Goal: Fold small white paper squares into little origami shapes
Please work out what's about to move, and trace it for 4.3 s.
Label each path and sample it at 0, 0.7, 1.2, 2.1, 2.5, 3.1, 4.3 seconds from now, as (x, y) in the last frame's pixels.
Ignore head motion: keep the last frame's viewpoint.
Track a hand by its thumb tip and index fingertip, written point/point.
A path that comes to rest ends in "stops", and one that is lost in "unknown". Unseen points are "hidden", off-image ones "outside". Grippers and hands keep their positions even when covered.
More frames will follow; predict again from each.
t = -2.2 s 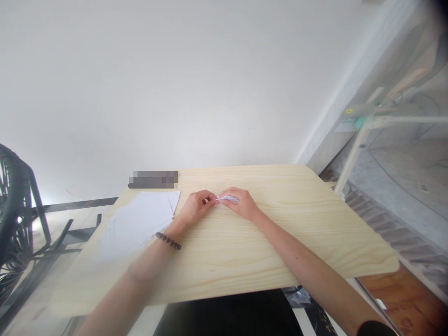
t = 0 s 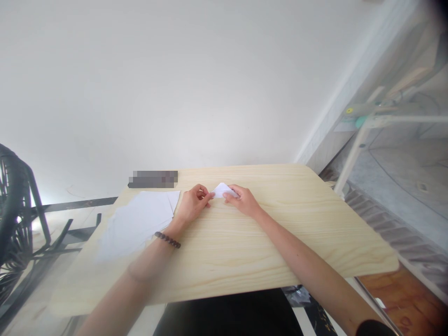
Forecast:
left hand: (214, 195)/(209, 197) (204, 185)/(210, 196) (213, 195)/(215, 196) (212, 195)/(210, 195) (213, 197)/(213, 199) (214, 198)/(213, 204) (213, 196)/(215, 205)

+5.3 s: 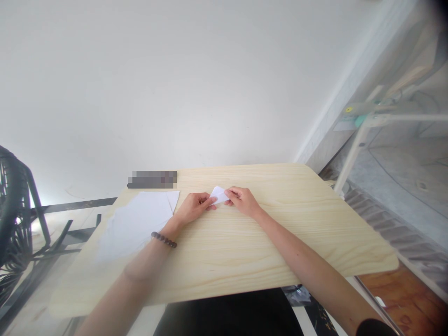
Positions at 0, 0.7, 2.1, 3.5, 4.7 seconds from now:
left hand: (215, 200)/(215, 208) (213, 196)/(214, 206) (212, 196)/(212, 199) (217, 198)/(218, 201) (215, 195)/(220, 199)

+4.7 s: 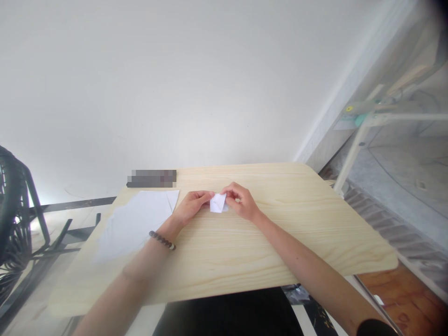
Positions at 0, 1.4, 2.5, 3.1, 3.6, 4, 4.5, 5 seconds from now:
left hand: (214, 195)/(219, 198) (215, 194)/(219, 194) (212, 196)/(212, 196) (217, 205)/(218, 194) (217, 205)/(217, 195) (217, 204)/(212, 195) stops

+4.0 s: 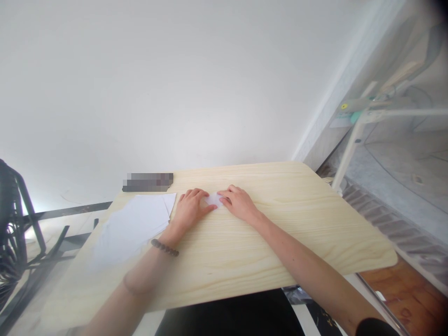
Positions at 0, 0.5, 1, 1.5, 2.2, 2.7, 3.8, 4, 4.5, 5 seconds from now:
left hand: (214, 206)/(209, 197) (215, 206)/(209, 200) (214, 205)/(207, 200) (214, 204)/(210, 196) (215, 206)/(214, 199) (217, 207)/(215, 197) (210, 199)/(214, 195) (210, 198)/(214, 192) (213, 200)/(216, 198) (212, 197)/(213, 194)

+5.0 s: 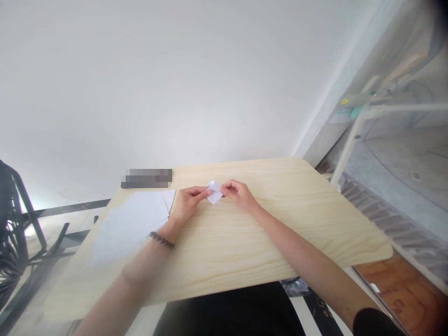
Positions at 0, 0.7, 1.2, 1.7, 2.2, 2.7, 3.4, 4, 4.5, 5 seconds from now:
small folded white origami paper: (214, 193) (213, 196) (212, 200) (210, 202) (211, 202) (211, 198) (212, 198) (212, 196) (210, 196) (209, 199)
right hand: (222, 191)/(222, 192) (220, 195)/(219, 196) (219, 195)/(221, 192) (218, 196)/(217, 199) (219, 195)/(218, 198) (220, 194)/(220, 200) (220, 193)/(225, 203) (220, 195)/(225, 205) stops

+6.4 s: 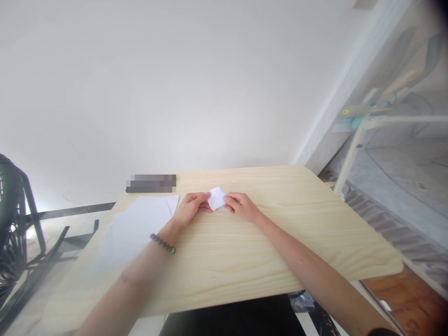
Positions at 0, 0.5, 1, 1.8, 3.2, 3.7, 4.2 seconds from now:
left hand: (210, 195)/(217, 200) (216, 199)/(218, 201) stops
right hand: (226, 198)/(227, 209) (223, 201)/(225, 211) (224, 204)/(230, 212) (224, 208)/(228, 212) (227, 202)/(224, 202) (228, 199)/(223, 198) (226, 201)/(222, 197)

